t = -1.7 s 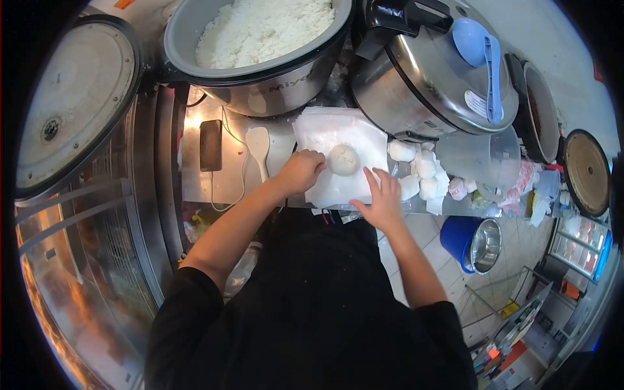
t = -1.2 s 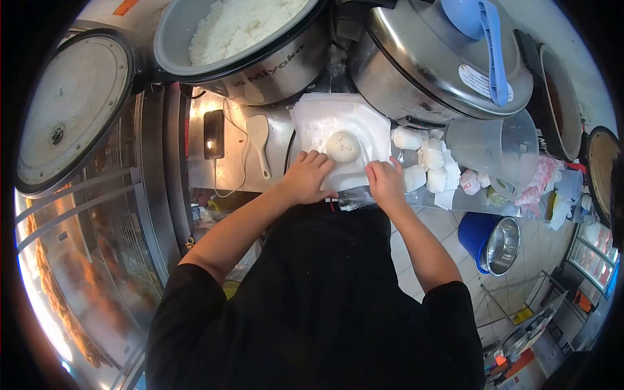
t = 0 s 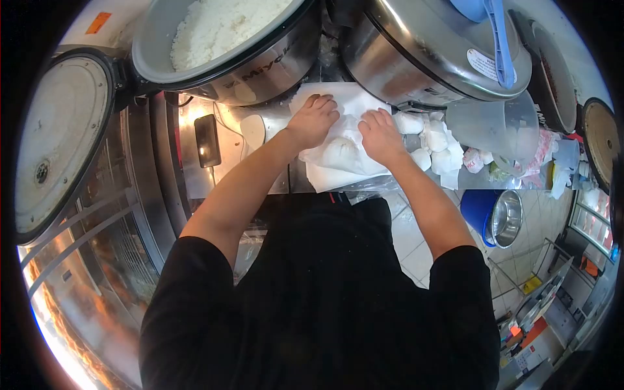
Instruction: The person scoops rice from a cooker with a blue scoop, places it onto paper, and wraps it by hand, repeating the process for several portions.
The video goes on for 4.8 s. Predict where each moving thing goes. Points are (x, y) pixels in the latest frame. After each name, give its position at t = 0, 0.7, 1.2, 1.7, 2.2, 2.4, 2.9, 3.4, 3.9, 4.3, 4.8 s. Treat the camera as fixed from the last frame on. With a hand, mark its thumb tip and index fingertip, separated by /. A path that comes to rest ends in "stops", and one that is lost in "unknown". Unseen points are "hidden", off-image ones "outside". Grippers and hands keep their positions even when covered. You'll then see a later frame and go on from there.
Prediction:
blue plastic rice scoop: (489, 21) (489, 21) (489, 21) (489, 21) (489, 21) (489, 21) (489, 21) (489, 21) hidden outside (217, 62)
rice portion with white paper wrapper: (340, 152) (341, 155) (345, 148) (352, 152) (374, 150) (419, 167) (469, 175) (460, 164) stops
left hand: (329, 122)/(336, 110) (314, 166)/(319, 159) (324, 135)/(324, 132) (347, 161)/(343, 144) (377, 152)/(358, 134) (419, 172)/(413, 146) (462, 180)/(468, 159) (445, 188)/(450, 173) (197, 141)/(190, 130) (206, 123)/(183, 94) (206, 128)/(186, 93)
right hand: (365, 129)/(362, 116) (358, 173)/(357, 166) (361, 150)/(364, 140) (352, 179)/(359, 161) (383, 177)/(385, 153) (426, 188)/(431, 160) (472, 203)/(474, 196) (532, 158)/(544, 147) unknown

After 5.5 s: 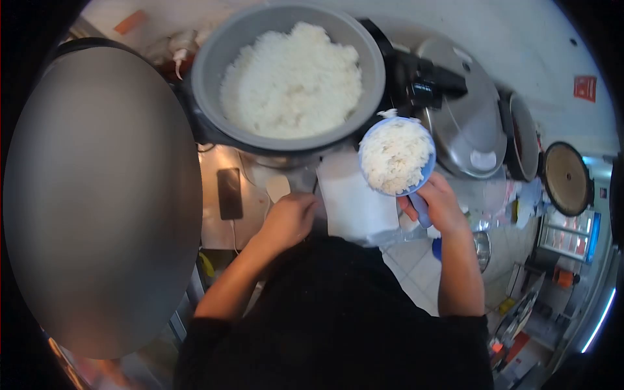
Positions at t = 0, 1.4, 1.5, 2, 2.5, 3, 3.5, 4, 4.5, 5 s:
blue plastic rice scoop: (401, 166) (490, 153) stops
rice portion with white paper wrapper: (395, 156) (362, 202) (362, 202) (361, 218) (359, 219) (361, 221) (360, 217) (361, 219) (381, 217) (326, 213)
left hand: (311, 201)/(311, 198) (357, 226)/(355, 219) (351, 231)/(352, 224) (341, 208)/(335, 207) (350, 187)/(358, 180) (339, 227)/(342, 222) (343, 206)/(343, 200) (350, 224)/(351, 212) (386, 214)/(371, 206) (312, 233)/(300, 193)
right hand: (406, 179)/(394, 183) (381, 219)/(383, 202) (384, 222)/(382, 211) (375, 217)/(378, 218) (377, 199)/(376, 188) (372, 234)/(370, 228) (374, 213)/(375, 210) (361, 238)/(367, 224) (384, 231)/(383, 214) (414, 236)/(385, 215)

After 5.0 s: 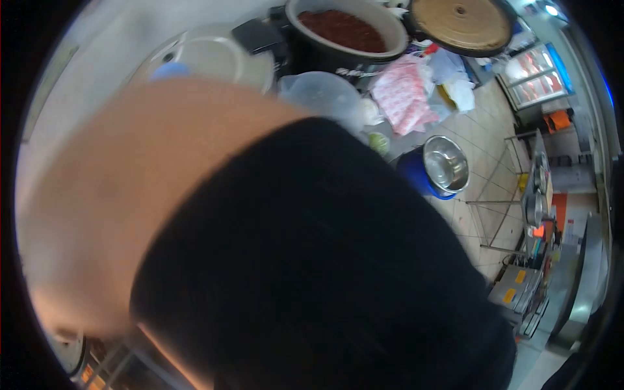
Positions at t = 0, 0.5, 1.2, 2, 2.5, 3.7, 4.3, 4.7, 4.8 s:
blue plastic rice scoop: (171, 71) (170, 88) (94, 181) (99, 226) (207, 206) (199, 146) stops
rice portion with white paper wrapper: (196, 263) (168, 282) stops
rice portion with white paper wrapper: hidden hidden hidden (87, 239) (178, 212) (216, 237) (216, 237) (226, 250) (226, 248)
left hand: (138, 304)/(129, 279) (171, 280)/(159, 283) (122, 284)/(105, 272) (98, 316)/(98, 310) (93, 365)/(125, 380) (219, 269)/(218, 268) (214, 268)/(208, 263) (210, 263)/(208, 263) (208, 250)/(206, 252)
right hand: (133, 291)/(120, 284) (165, 96)/(173, 54) (91, 175)/(88, 168) (90, 229)/(95, 232) (202, 226)/(199, 220) (216, 253)/(206, 238) (256, 247)/(245, 240) (249, 250)/(252, 249) (241, 240)/(248, 239)

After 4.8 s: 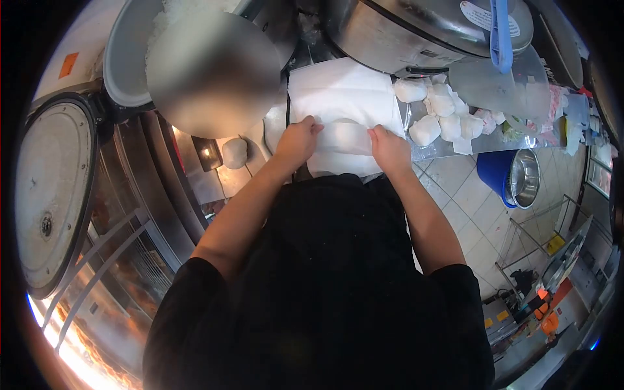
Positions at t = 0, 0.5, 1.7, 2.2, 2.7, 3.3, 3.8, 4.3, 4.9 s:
blue plastic rice scoop: (501, 25) (501, 25) (501, 25) (501, 25) (501, 25) (501, 25) outside outside (218, 59)
rice portion with white paper wrapper: (344, 135) (344, 134) (353, 134) (354, 137) (364, 129) (215, 195) hidden hidden hidden
left hand: (322, 127)/(314, 128) (327, 99)/(329, 85) (329, 124)/(328, 120) (341, 145)/(341, 132) (362, 125)/(352, 118) (226, 186)/(209, 189) (193, 168)/(171, 163) (202, 138)/(169, 106) (200, 144)/(172, 106)
right hand: (369, 135)/(376, 138) (367, 102)/(362, 84) (371, 130)/(374, 123) (359, 164)/(366, 146) (375, 150)/(371, 138) (472, 24)/(512, 0) unknown

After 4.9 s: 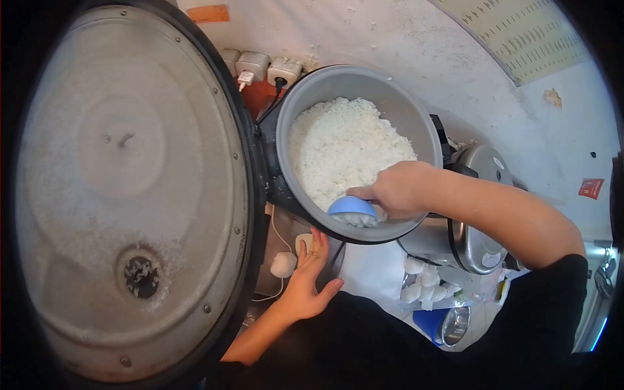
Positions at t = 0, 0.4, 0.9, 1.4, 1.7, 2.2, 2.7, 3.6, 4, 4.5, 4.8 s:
blue plastic rice scoop: (353, 209) (367, 203) (386, 149) (334, 202) (393, 202) (371, 276) (494, 271) (495, 256) stops
rice portion with white paper wrapper: hidden (369, 213) (383, 151) (391, 186) (396, 209) (382, 256) (375, 277) (375, 277) (373, 279) (377, 283) (375, 287)
left hand: (340, 281)/(324, 232) (337, 279)/(322, 232) (336, 275)/(322, 230) (341, 272)/(325, 229) (318, 255)/(311, 240) (336, 296)/(338, 284) (343, 311)/(347, 301) (358, 302)/(361, 297) (355, 267)/(352, 260) (368, 259)/(370, 257) (355, 285)/(357, 282)
right hand: (389, 203)/(355, 192) (399, 200)/(375, 188) (410, 166)/(397, 152) (376, 207)/(347, 192) (424, 224)/(406, 214) (382, 296)/(389, 282) (481, 293)/(497, 287) (388, 307)/(388, 303) (383, 280)/(386, 276) (391, 269)/(390, 267) (381, 294)/(380, 292)

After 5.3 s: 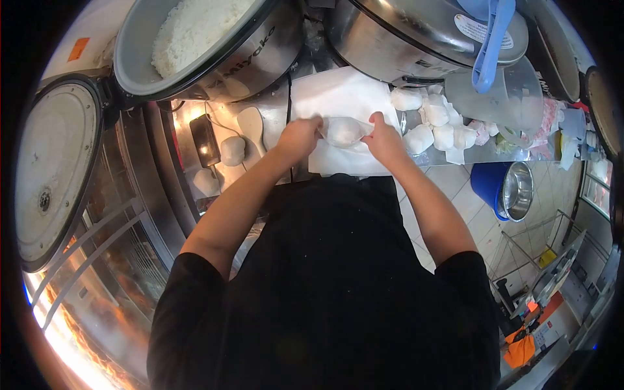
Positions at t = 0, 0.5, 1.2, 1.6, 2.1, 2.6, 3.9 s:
blue plastic rice scoop: (490, 27) (490, 27) (490, 27) (490, 27) outside outside (395, 40)
rice portion with white paper wrapper: (343, 132) (344, 130) (367, 127) (341, 152) (249, 166) hidden hidden
left hand: (320, 134)/(323, 122) (325, 124)/(324, 121) (369, 133)/(349, 119) (356, 154)/(346, 131) (263, 164)/(236, 163) (203, 146)/(174, 128) (262, 140)/(263, 123)
right hand: (364, 136)/(368, 129) (364, 135)/(362, 130) (360, 159)/(364, 138) (364, 168)/(349, 144) outside unknown

